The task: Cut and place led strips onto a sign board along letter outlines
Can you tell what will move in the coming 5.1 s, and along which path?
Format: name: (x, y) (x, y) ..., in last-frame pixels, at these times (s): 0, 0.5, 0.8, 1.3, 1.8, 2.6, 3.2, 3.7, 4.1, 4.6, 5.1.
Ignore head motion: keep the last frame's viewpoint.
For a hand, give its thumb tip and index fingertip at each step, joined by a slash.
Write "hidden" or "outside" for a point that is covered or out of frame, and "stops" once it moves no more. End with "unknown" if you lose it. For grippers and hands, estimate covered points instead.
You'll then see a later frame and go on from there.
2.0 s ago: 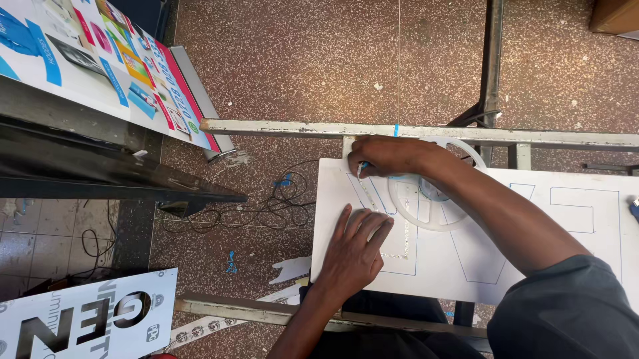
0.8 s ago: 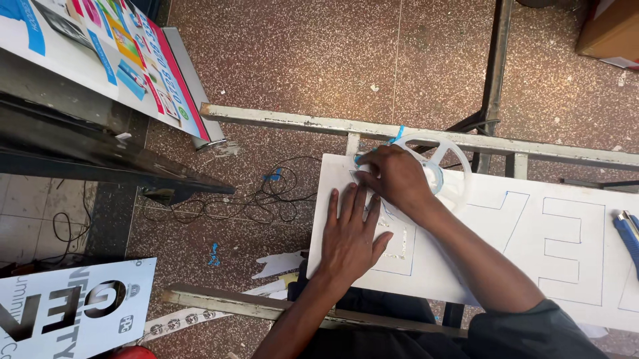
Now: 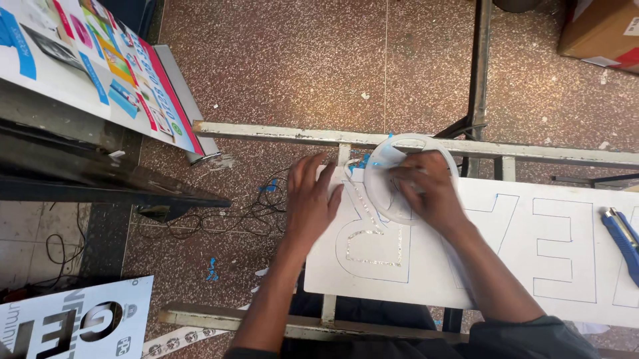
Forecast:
blue utility knife: (624, 244) (626, 243) (618, 245) (548, 230) (510, 242) (446, 262) (408, 300) (393, 315) (381, 333) (388, 313) (397, 252)
LED strip length: (374, 227) (374, 226) (372, 226) (372, 226) (375, 228) (374, 228) (373, 225) (369, 221) (368, 210) (367, 212) (376, 228)
left hand: (341, 187)/(335, 164) (344, 177)/(342, 176) (345, 177)/(346, 171) (349, 181)/(346, 176) (335, 171)/(334, 170) (350, 179)/(344, 175) (346, 179)/(348, 167) (332, 153)/(334, 145) (322, 164)/(335, 159) (342, 179)/(347, 167) (350, 172)/(349, 174)
right hand: (398, 179)/(391, 173) (591, 219)/(637, 212) (595, 232)/(615, 218) (541, 225)/(561, 212) (516, 238)/(538, 230) (467, 228)/(451, 233) (396, 245)/(381, 230) (374, 264)/(370, 256) (375, 302)/(357, 256) (386, 263)/(368, 249) (404, 231)/(402, 207)

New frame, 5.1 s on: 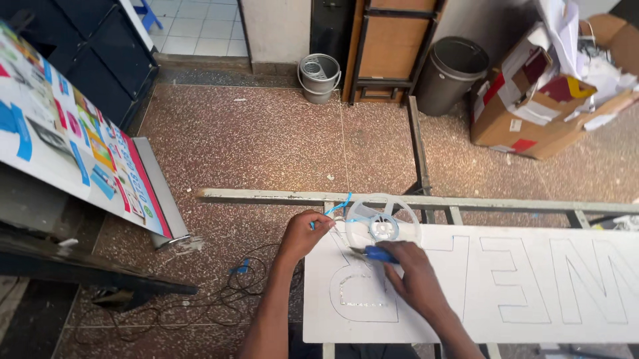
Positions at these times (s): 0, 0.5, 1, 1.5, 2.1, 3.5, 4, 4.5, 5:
white plastic LED strip reel: (382, 228) (382, 228) (382, 228) (382, 228) (382, 228) (382, 228) (382, 228) (385, 235) (417, 257)
blue utility knife: (384, 255) (364, 222) (360, 215) (357, 215) (358, 212) (354, 208) (354, 208) (376, 221) (417, 242)
left hand: (332, 223)/(331, 226) (330, 220)/(328, 222) (329, 219)/(326, 222) (330, 219)/(326, 221) (329, 218)/(326, 220) (327, 216)/(324, 219) (326, 213)/(324, 214) (329, 215)/(326, 212) (317, 209)/(314, 192)
right hand: (384, 266)/(379, 245) (360, 231)/(361, 216) (352, 213)/(364, 210) (352, 212)/(364, 212) (348, 211)/(361, 212) (331, 218)/(351, 208) (330, 218)/(351, 208) (367, 217)/(376, 220) (406, 235)/(417, 237)

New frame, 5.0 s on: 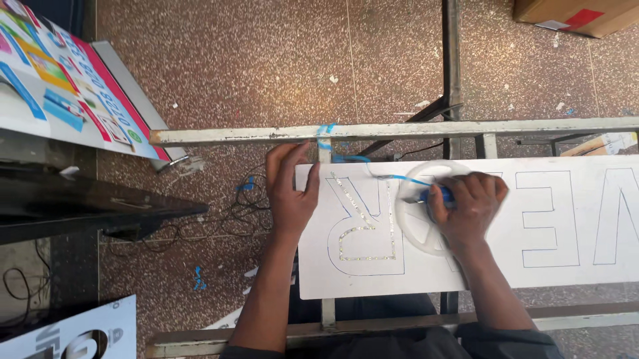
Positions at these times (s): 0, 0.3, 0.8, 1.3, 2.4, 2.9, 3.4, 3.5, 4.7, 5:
white plastic LED strip reel: (439, 207) (492, 227) (499, 230) stops
blue utility knife: (443, 194) (510, 213) stops
left hand: (314, 163)/(306, 143) (309, 164)/(309, 151) (323, 175)/(322, 159) (327, 183)/(302, 143) (331, 183)/(312, 146) (338, 186)/(316, 148) (340, 186)/(315, 150) (341, 187)/(310, 150) (335, 178)/(301, 150) (336, 179)/(301, 151)
right hand: (430, 184)/(442, 185) (509, 196)/(513, 206) (448, 192)/(448, 188) (349, 180)/(337, 175) (345, 179)/(342, 172) (345, 176)/(343, 171) (341, 177)/(342, 173) (340, 177)/(341, 173) (351, 192)/(345, 188) (358, 180)/(351, 175)

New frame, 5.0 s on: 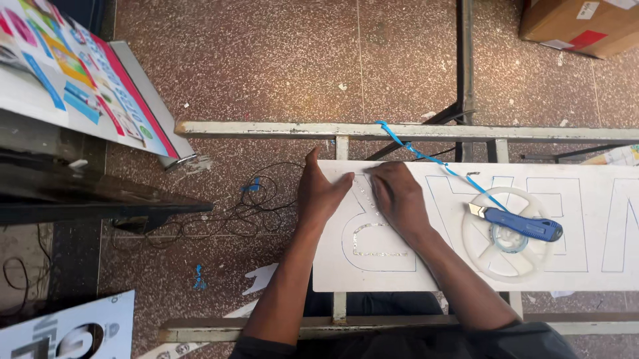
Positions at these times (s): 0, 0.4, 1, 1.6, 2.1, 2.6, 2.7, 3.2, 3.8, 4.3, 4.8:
LED strip length: (377, 223) (377, 223) (373, 225) (364, 227) (366, 224) (369, 223) (369, 223) (376, 224) (392, 226) stops
left hand: (352, 176)/(318, 148) (357, 181)/(318, 147) (353, 186)/(312, 146) (344, 181)/(318, 145) (353, 172)/(317, 146) (353, 173)/(322, 151) (351, 170)/(323, 151) (354, 177)/(314, 146) (354, 177)/(310, 146) (344, 202)/(360, 182) (369, 226)/(327, 168)
right hand: (374, 178)/(367, 173) (372, 183)/(365, 177) (370, 186)/(358, 178) (354, 180)/(358, 177) (358, 183)/(357, 180) (364, 179)/(361, 174) (363, 180)/(359, 175) (376, 177)/(371, 172) (379, 179)/(377, 172) (386, 174)/(382, 167) (402, 244)/(391, 224)

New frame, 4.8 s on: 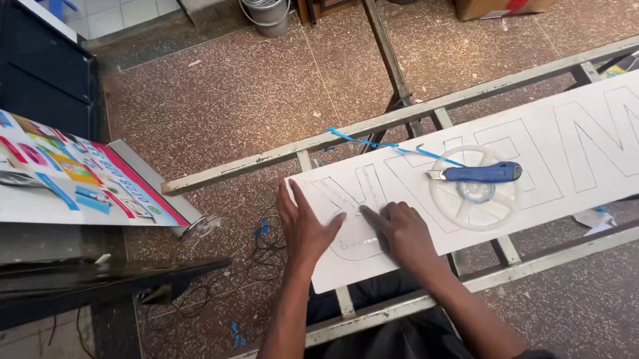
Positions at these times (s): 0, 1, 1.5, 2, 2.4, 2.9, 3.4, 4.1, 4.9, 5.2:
left hand: (344, 218)/(291, 181) (336, 222)/(283, 193) (334, 225)/(289, 194) (338, 223)/(281, 197) (338, 222)/(277, 197) (338, 220)/(283, 190) stops
right hand: (379, 224)/(363, 210) (361, 233)/(347, 222) (352, 255)/(339, 244) (365, 236)/(359, 211) (369, 226)/(361, 208) (368, 232)/(358, 208) (359, 237)/(348, 213) (367, 224)/(363, 214) (357, 207)/(343, 195) (344, 200)/(336, 197)

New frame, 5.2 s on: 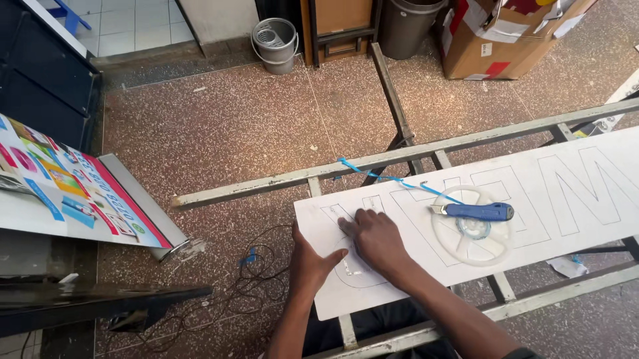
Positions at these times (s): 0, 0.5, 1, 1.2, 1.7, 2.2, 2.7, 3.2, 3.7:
left hand: (347, 249)/(295, 217) (344, 249)/(293, 219) (347, 249)/(298, 214) (346, 253)/(297, 218) (344, 255)/(291, 221) (395, 298)/(401, 267) (406, 306)/(400, 258) (417, 358)/(393, 328) (400, 354)/(387, 329)
right hand: (352, 230)/(344, 226) (344, 217)/(332, 208) (364, 262)/(356, 256) (357, 255)/(352, 253) (361, 301)/(347, 275) (412, 331)/(410, 311) outside/(438, 352) outside outside

